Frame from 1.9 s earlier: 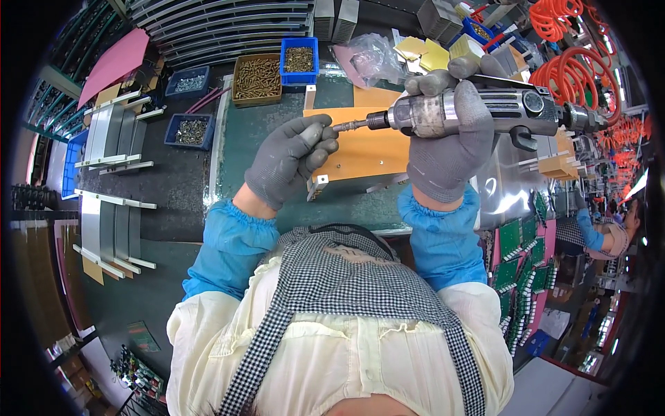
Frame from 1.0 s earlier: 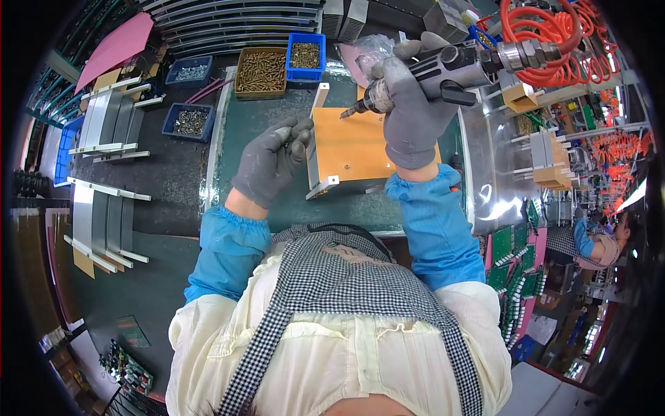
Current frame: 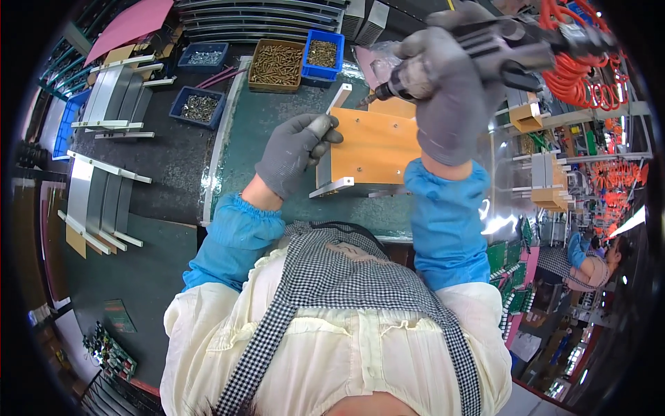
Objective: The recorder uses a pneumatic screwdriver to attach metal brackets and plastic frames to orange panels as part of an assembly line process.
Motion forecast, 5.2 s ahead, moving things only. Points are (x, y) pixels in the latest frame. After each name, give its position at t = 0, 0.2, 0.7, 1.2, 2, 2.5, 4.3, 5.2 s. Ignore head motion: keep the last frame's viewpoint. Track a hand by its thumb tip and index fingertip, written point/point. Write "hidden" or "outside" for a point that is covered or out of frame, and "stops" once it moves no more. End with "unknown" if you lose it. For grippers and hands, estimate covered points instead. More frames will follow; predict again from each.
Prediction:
pneumatic screwdriver: (483, 57) (489, 91) (491, 114) (513, 140) (500, 144) (511, 141) hidden (419, 188)
orange-paneled heat sink assembly: (372, 149) (372, 149) (372, 149) (372, 149) (372, 149) (372, 149) (428, 174) (521, 183)
left hand: (323, 119)/(334, 123) (326, 109)/(339, 128) (337, 104)/(346, 131) (289, 124)/(298, 117) (287, 136)/(297, 136) (297, 148)/(308, 151) (348, 173)/(344, 186) (477, 169)/(471, 179)
right hand: (424, 42)/(443, 14) (462, 65)/(484, 30) (475, 90)/(495, 64) (476, 127)/(501, 95) (445, 140)/(472, 104) (464, 137)/(490, 102) (506, 171)/(503, 165) (543, 196)/(544, 195)

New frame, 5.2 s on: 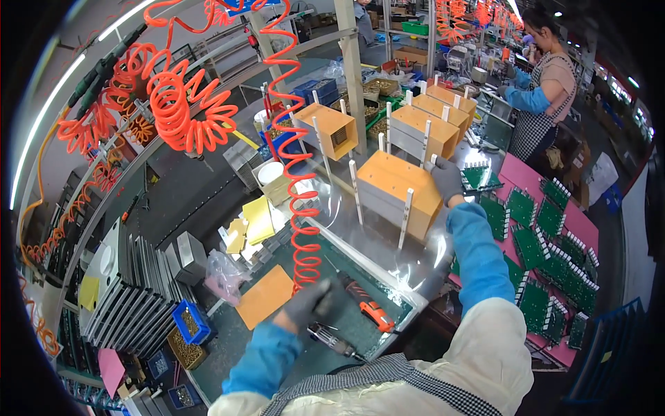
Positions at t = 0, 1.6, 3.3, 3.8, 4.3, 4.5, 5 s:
orange-paneled heat sink assembly: (397, 192) (380, 171) stops
aluminum heat sink with white brackets: hidden hidden (153, 413) (216, 381) (252, 392) (251, 391) (260, 399)
aluminum heat sink with white brackets: outside outside outside outside (140, 412) (141, 413) (190, 363)
left hand: (325, 281)/(332, 291) (281, 389)/(276, 379) outside outside outside outside (152, 379)/(171, 377)
right hand: (427, 163)/(428, 158) (293, 313)/(289, 303) (156, 394)/(152, 404) (223, 390)/(209, 362) (263, 399)/(243, 382) (260, 398)/(240, 380) (264, 411)/(234, 395)

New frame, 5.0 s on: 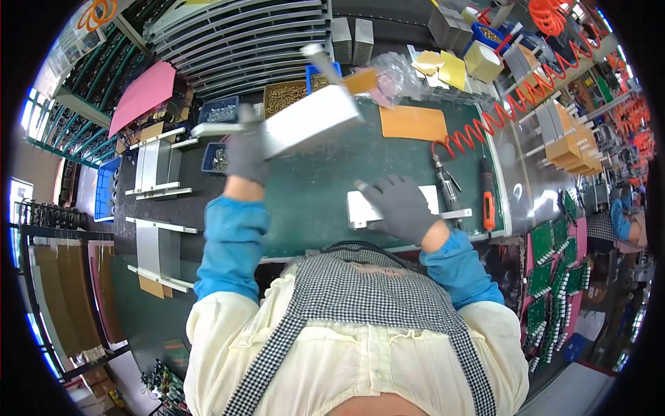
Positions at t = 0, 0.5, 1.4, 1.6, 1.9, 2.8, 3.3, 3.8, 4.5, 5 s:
aluminum heat sink with white brackets: (393, 205) (395, 210) (395, 211) (395, 215) (399, 218) (395, 225) (394, 222) (394, 221) (399, 224) (368, 224)
aluminum heat sink with white brackets: (309, 120) (384, 172) (388, 179) (387, 186) (388, 188) (391, 193) (390, 190) (391, 189) (386, 187) (384, 185)
orange panel with holes: (414, 123) (414, 123) (414, 123) (414, 123) (414, 123) (407, 126) (407, 118) (477, 58) (406, 154) (412, 199)
left hand: (242, 107)/(263, 121) (354, 147)/(351, 163) (354, 161)/(347, 174) (350, 165)/(346, 180) (348, 169)/(347, 184) (349, 177)/(344, 192) (346, 176)/(344, 187) (348, 174)/(345, 190) (352, 172)/(351, 181) (354, 170)/(346, 184)
right hand: (373, 222)/(362, 183) (378, 233)/(365, 196) (425, 180)/(429, 184) (423, 187)/(427, 186) (428, 189)/(425, 184) (420, 141)/(409, 114) (421, 132)/(411, 124) (496, 92)/(497, 77) (442, 186)/(428, 162) (478, 155)/(470, 136)

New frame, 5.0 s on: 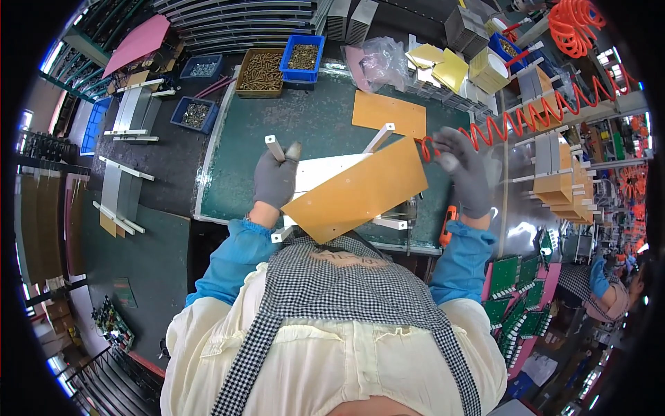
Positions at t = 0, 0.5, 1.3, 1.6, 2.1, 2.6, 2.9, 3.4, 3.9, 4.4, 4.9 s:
aluminum heat sink with white brackets: (301, 206) (331, 210) (334, 224) (336, 220) (331, 214) (335, 213) (334, 216) (333, 214) stops
orange panel with holes: (355, 191) (355, 167) (337, 189) (338, 187) (336, 182) (343, 180) (340, 182) (340, 181) (340, 180) (343, 178) (343, 175)
left hand: (297, 147)/(290, 160) (303, 157)/(294, 159) (304, 182)/(301, 172) (300, 176)/(303, 170) (297, 165)/(300, 161) (305, 170)/(304, 162) (297, 166)/(301, 160) (304, 166)/(302, 165) (306, 164)/(304, 160) (312, 163)/(310, 158) (310, 160)/(303, 160)
right hand: (436, 161)/(436, 138) (417, 163)/(410, 144) (382, 174)/(374, 164) (378, 180)/(371, 173) (375, 182)/(370, 173) (382, 178)/(378, 167) (387, 182)/(382, 169) (382, 174)/(377, 167) (382, 172)/(375, 169) (386, 178)/(377, 170) (384, 178)/(377, 168)

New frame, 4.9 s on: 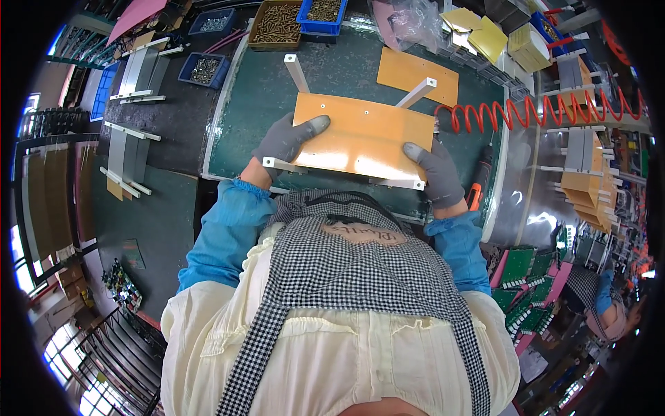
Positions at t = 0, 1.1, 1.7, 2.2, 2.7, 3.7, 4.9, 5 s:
orange panel with holes: (364, 137) (364, 138) (364, 137) (359, 137) (356, 137) (363, 138) (350, 135) (349, 135)
left hand: (326, 119)/(319, 118) (323, 120)/(313, 122) (324, 120)/(316, 122) (324, 119)/(318, 122) (244, 100)/(281, 102) (242, 57)/(235, 59) (188, 72)/(196, 64) (186, 73)/(195, 64)
right hand: (410, 147)/(402, 134) (409, 151)/(396, 135) (411, 153)/(402, 132) (384, 135)/(377, 111) (363, 155)/(352, 137) (368, 158)/(362, 142) (358, 155)/(350, 139) (358, 154)/(350, 139)

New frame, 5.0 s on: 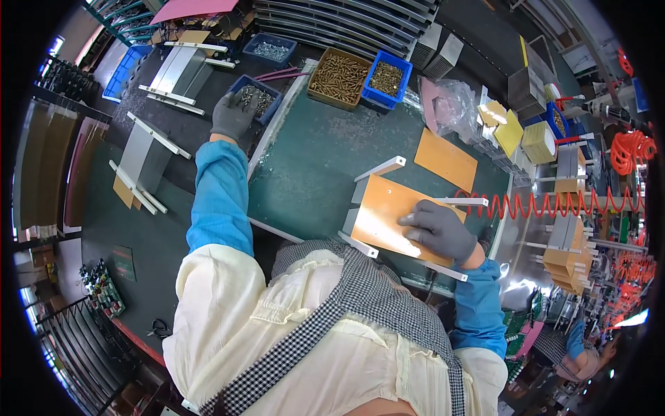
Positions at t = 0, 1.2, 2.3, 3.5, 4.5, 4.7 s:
pneumatic screwdriver: hidden hidden (448, 229) (518, 244) (501, 214) (496, 210)
orange panel with holes: (405, 220) (413, 230) (422, 228) (416, 227) stops
left hand: (231, 94)/(243, 88) (417, 207)/(420, 212) (420, 190)/(420, 195) (420, 180)/(419, 199) (413, 183)/(419, 188) (415, 183)/(419, 188)
right hand: (410, 238)/(405, 224) (408, 237)/(403, 224) (441, 243)/(455, 235) (505, 237)/(535, 215) (468, 208)/(491, 182) (459, 207)/(479, 177)

